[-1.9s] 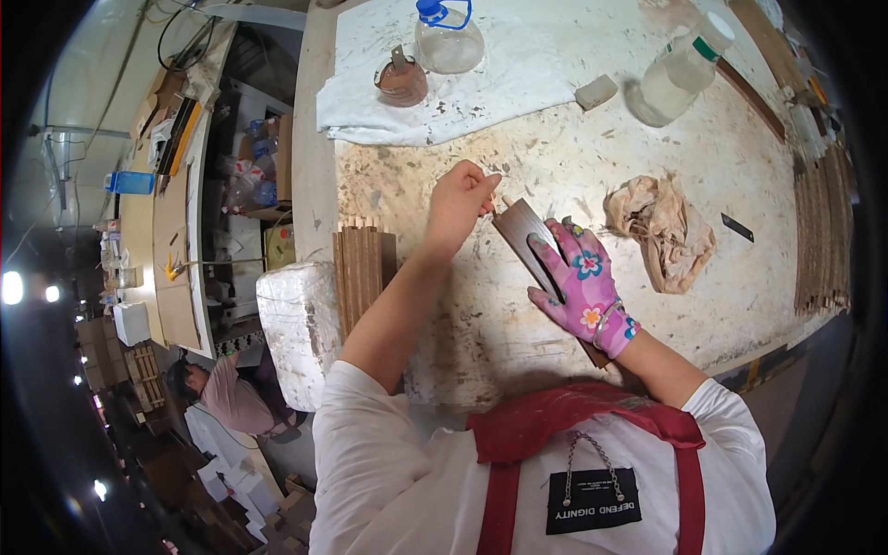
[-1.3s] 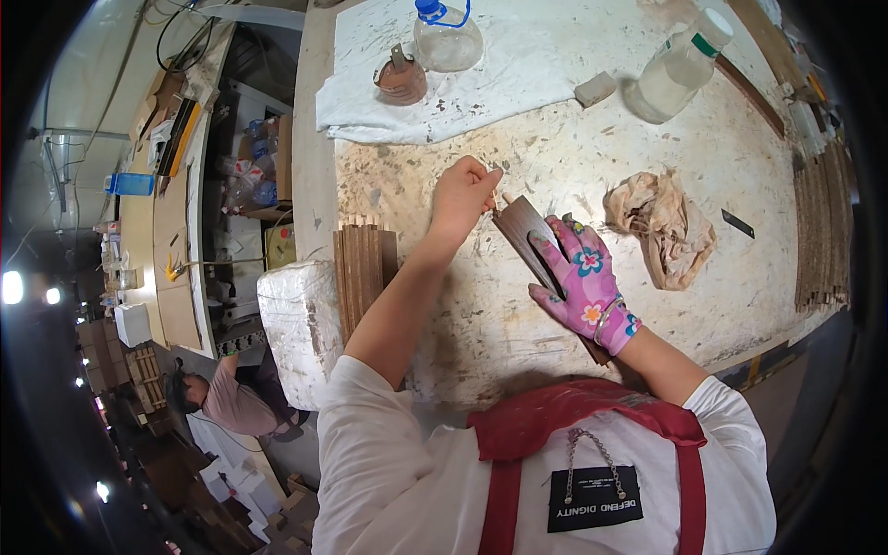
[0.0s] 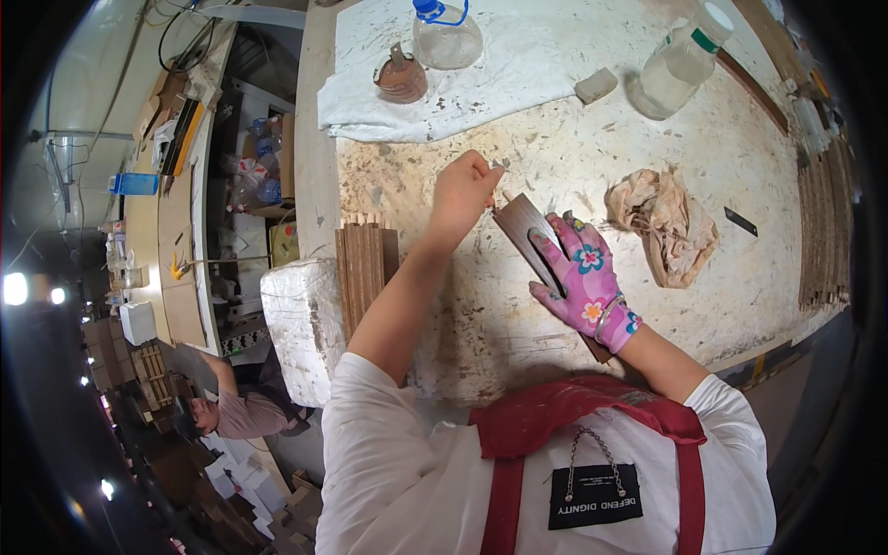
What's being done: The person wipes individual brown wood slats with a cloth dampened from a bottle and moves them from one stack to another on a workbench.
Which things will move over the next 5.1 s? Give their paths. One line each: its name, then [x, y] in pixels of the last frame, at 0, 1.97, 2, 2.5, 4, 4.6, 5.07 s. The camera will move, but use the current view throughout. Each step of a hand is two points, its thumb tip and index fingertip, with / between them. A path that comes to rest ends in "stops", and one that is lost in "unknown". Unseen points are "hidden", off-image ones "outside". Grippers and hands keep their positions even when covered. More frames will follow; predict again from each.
brown wood slat with dowels: hidden [590, 272] [593, 270] [603, 254] [516, 324] [512, 323] [517, 311]
stained beige cloth: [663, 225] [663, 225] [663, 225] [663, 225] [640, 197] [540, 188] [573, 156]
small thin wooden stick: [494, 203] [414, 288] [413, 288] [432, 238] hidden hidden hidden
left hand: [502, 172]/[489, 182] [391, 271]/[399, 282] [391, 272]/[399, 283] [415, 223]/[418, 230] [489, 311]/[528, 312] [487, 320]/[521, 324] [484, 322]/[522, 328]

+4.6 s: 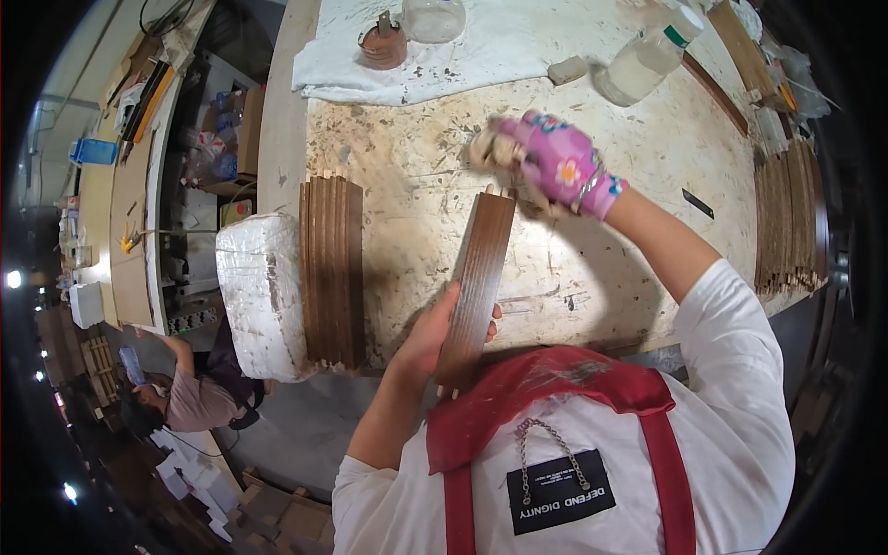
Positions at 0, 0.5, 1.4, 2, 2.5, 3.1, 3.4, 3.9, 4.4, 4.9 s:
brown wood slat with dowels: [476, 289] [484, 271] [405, 210] [410, 215] [462, 241] [598, 275] [632, 278] [661, 274] [733, 242] [815, 196]
stained beige cloth: [508, 161] [542, 134] [592, 195] [548, 225] [473, 219] stops
left hand: [451, 284]/[485, 290] [451, 282]/[488, 292] [357, 227]/[427, 222] [421, 267]/[380, 213] [508, 295]/[479, 246] [619, 237]/[607, 206] [650, 211]/[648, 191] [687, 211]/[678, 192] [768, 252]/[757, 239] [541, 207]/[531, 186]
right hand: [516, 159]/[502, 129] [558, 131]/[537, 106] [604, 235]/[598, 192] [550, 318]/[539, 266] [530, 343]/[522, 277] [666, 369]/[658, 302] [685, 363]/[688, 308] [709, 354]/[714, 306] [750, 344]/[786, 297] [823, 241]/[834, 217]

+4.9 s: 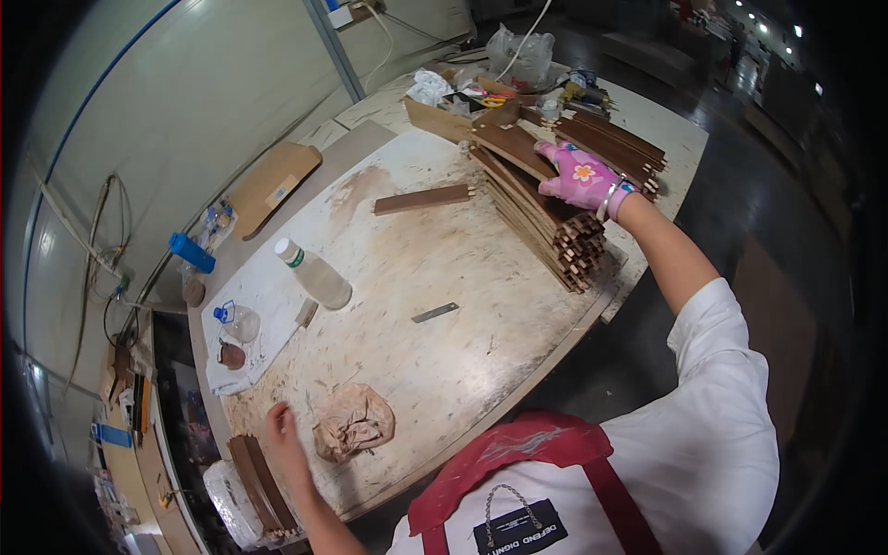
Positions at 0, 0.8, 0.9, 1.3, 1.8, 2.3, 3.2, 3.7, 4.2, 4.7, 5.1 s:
brown wood slat with dowels: [527, 157] [531, 180] stops
stained beige cloth: [352, 422] [358, 429] [353, 424] [350, 421] [432, 366] [408, 393] [419, 380] [447, 304] [452, 314] [461, 331] [448, 351]
clear bottle with white cap and green label: [316, 276] [316, 276] [316, 276] [316, 276] [316, 276] [316, 276] [316, 276] [331, 280] [358, 297] [340, 321] [347, 306]
brown wood slat with dowels: [268, 481] [268, 481] [271, 481] [272, 474] [271, 471] [271, 483] [265, 438] stops
left hand: [288, 415]/[285, 407] [280, 509]/[268, 506] [271, 512]/[264, 506] [299, 500]/[276, 496] [305, 507]/[283, 501] [319, 489]/[303, 477] [304, 312]/[271, 305] [347, 298]/[318, 279] [346, 322]/[346, 284] [330, 328]/[352, 300] [330, 314]/[352, 290]
right hand: [542, 186]/[540, 146] [372, 452]/[344, 416] [366, 453]/[343, 424] [356, 437]/[345, 412] [404, 388]/[395, 381] [387, 380]/[372, 381] [432, 331]/[415, 339] [461, 256]/[436, 260] [447, 274]/[433, 272] [457, 295]/[439, 300] [455, 310]/[434, 321]

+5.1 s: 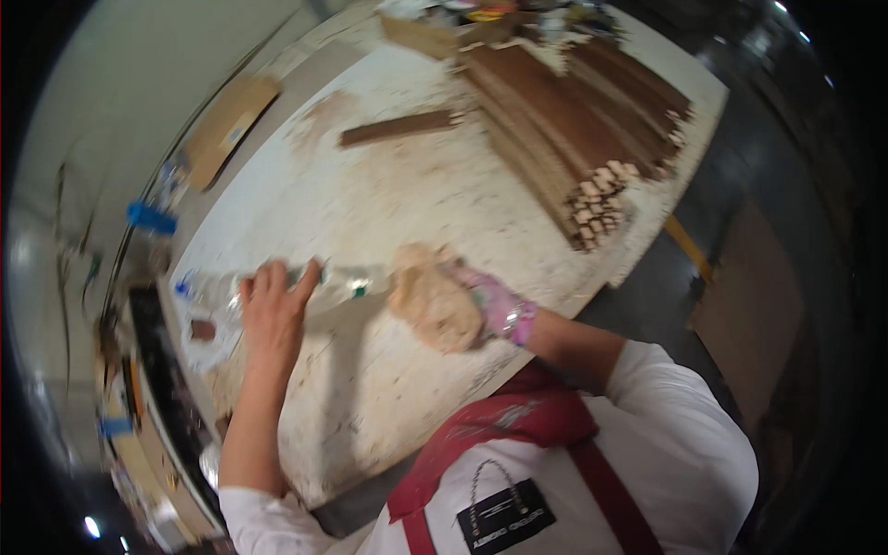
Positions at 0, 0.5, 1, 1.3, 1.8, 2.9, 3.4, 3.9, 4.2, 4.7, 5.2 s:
brown wood slat with dowels: [534, 111] [534, 111] [534, 111] [534, 111] [503, 112] [372, 372] [382, 378] [381, 364] [380, 364] [380, 374] [373, 359]
stained beige cloth: [433, 298] [344, 234] [434, 313] [479, 336] [491, 347] [391, 270] [351, 328] [345, 298] [348, 289] [352, 338] [350, 286]
clear bottle with white cap and green label: [305, 290] [291, 227] [284, 227] stops
left hand: [290, 293]/[312, 261] [315, 254]/[294, 218] [289, 258]/[272, 246] [476, 169]/[504, 137] [514, 158]/[567, 150] [382, 402]/[354, 377] [387, 402]/[362, 377] [387, 401]/[362, 377] [385, 401]/[360, 376] [384, 399]/[357, 375] [383, 392]/[352, 370]
right hand: [440, 267]/[415, 279] [356, 202]/[337, 208] [440, 282]/[422, 290] [487, 304]/[467, 314] [502, 316]/[479, 321] [384, 271]/[381, 250] [358, 336]/[343, 323] [344, 319]/[338, 312] [349, 309]/[344, 303] [352, 341]/[342, 326] [353, 302]/[349, 283]

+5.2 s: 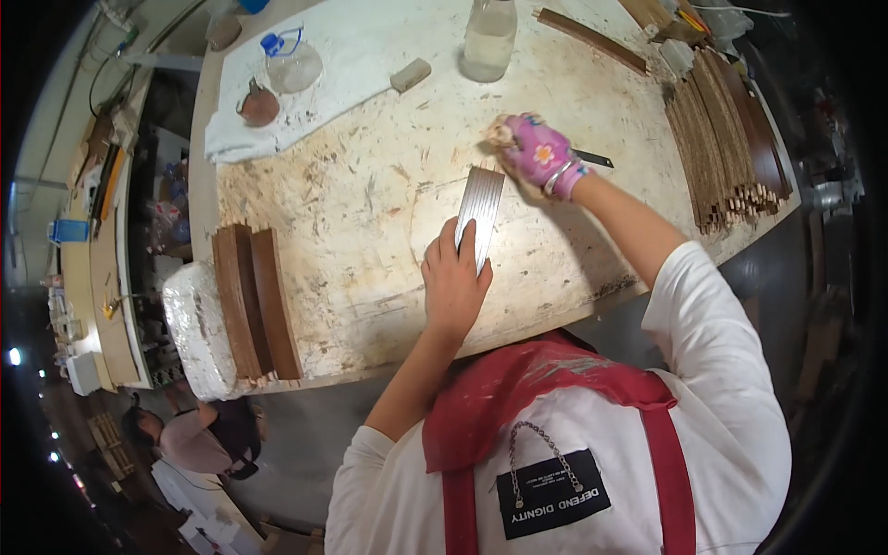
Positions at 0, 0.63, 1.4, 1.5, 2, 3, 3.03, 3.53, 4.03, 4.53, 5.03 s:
brown wood slat with dowels: [476, 226] [445, 231] [452, 288] [457, 285] [449, 281] [454, 306] [454, 305] [464, 304] [457, 312] [445, 291] [431, 250]
stained beige cloth: [505, 137] [543, 174] stops
dark metal blade: [594, 158] [579, 158] [583, 188] [592, 189] [602, 223] [558, 315] [557, 314] [569, 307] [579, 329] [560, 289] [533, 229]
left hand: [484, 266]/[466, 224] [444, 273]/[432, 211] [452, 312]/[485, 283] [467, 322]/[492, 283] [509, 340]/[517, 300] [530, 328]/[519, 273] [531, 327]/[521, 273] [541, 326]/[537, 271] [540, 334]/[535, 283] [518, 330]/[523, 280] [504, 318]/[493, 283]
right hand: [505, 153]/[506, 134] [590, 164]/[586, 156] [597, 195]/[594, 186] [597, 198]/[592, 189] [611, 234]/[610, 222] [564, 323]/[557, 311] [564, 321]/[558, 310] [572, 315]/[566, 313] [589, 331]/[586, 323] [563, 296]/[561, 298] [540, 231]/[540, 227]

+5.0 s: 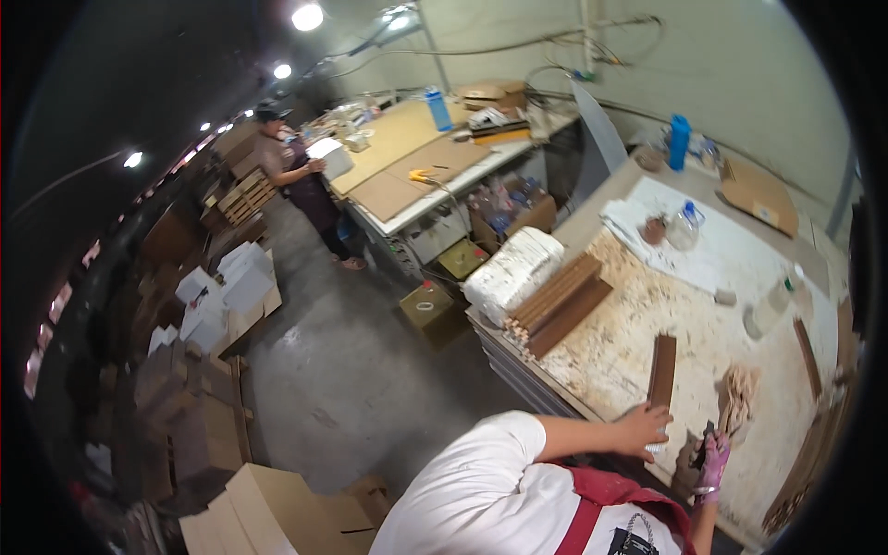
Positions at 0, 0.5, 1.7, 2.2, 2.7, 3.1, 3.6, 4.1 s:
brown wood slat with dowels: [660, 388] [661, 370] stops
dark metal blade: [709, 430] [702, 408] [698, 410] [706, 410] stops
left hand: [647, 464]/[663, 440] [646, 436]/[654, 416] [640, 438]/[643, 432] [646, 437]/[648, 432] [646, 439]/[649, 433] [642, 446]/[652, 434] [643, 446]/[653, 434] [647, 439]/[651, 432]
right hand: [710, 435]/[710, 436] [704, 409]/[702, 412] [696, 410]/[696, 413] [707, 413]/[705, 416] stops

